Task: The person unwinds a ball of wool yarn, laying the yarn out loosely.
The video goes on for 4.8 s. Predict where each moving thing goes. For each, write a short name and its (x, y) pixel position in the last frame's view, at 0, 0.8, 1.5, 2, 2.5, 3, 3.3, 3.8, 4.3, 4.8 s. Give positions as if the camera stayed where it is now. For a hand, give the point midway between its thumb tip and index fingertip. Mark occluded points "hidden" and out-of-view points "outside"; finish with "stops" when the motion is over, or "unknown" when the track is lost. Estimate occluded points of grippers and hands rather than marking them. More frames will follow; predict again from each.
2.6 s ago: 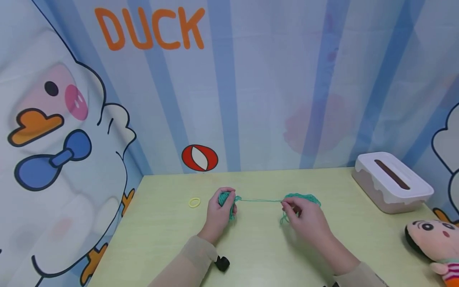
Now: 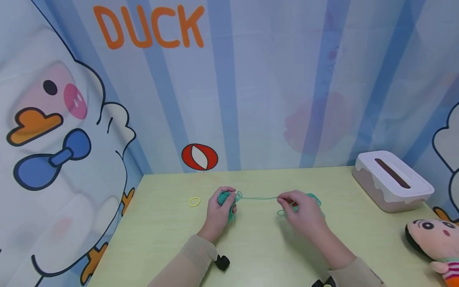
right hand: (273, 197) (313, 200) (292, 197) (239, 204) (262, 204) (299, 200) (311, 200) (311, 202) (249, 204) (242, 206)

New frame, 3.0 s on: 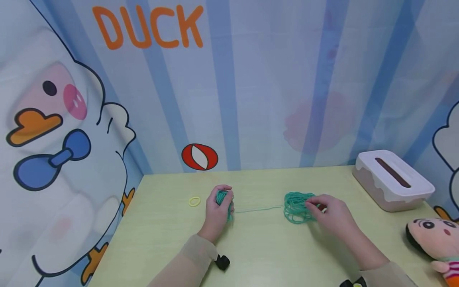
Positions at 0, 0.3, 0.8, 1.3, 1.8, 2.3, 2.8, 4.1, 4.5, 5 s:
ball of green wool yarn: (223, 199) (223, 199) (224, 200) (226, 201) (226, 200) (225, 200) (223, 199) (232, 205) stops
right hand: (299, 200) (311, 200) (311, 202) (249, 203) (242, 206) (278, 200) (306, 197) (243, 209) (244, 210) (257, 202)

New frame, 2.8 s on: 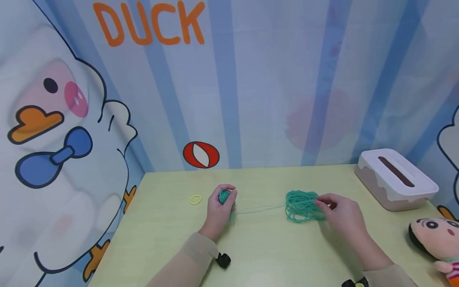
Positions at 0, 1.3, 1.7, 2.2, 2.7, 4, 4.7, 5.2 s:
ball of green wool yarn: (224, 198) (233, 204) (233, 203) (234, 201) (229, 197) (225, 194) stops
right hand: (308, 196) (244, 208) (245, 209) (258, 201) (289, 191) (275, 203) (253, 209) (287, 198)

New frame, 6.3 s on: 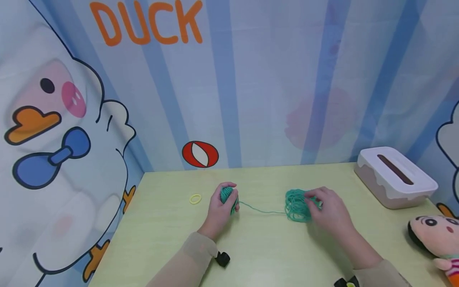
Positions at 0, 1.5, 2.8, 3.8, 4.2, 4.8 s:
right hand: (297, 196) (296, 197) (287, 196) (260, 200) (281, 199) (309, 202)

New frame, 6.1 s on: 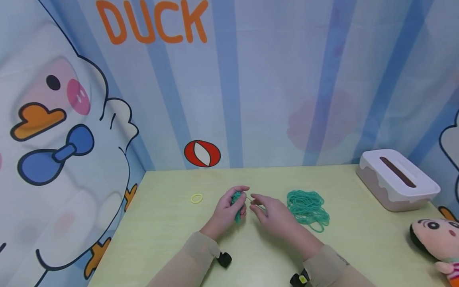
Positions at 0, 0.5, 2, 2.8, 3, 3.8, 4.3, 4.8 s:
right hand: (249, 197) (258, 201) (305, 203) (305, 205) (278, 198) (258, 200) (279, 199) (300, 197)

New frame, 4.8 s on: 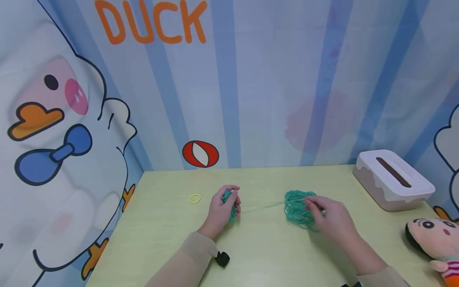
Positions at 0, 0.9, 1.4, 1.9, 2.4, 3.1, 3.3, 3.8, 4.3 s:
ball of green wool yarn: (229, 201) (233, 201) (234, 202) (234, 202) (229, 198) (222, 195) (225, 195) (230, 201) (228, 199)
right hand: (298, 197) (298, 201) (251, 200) (247, 204) (282, 199) (317, 203) (316, 205) (262, 194) (247, 200)

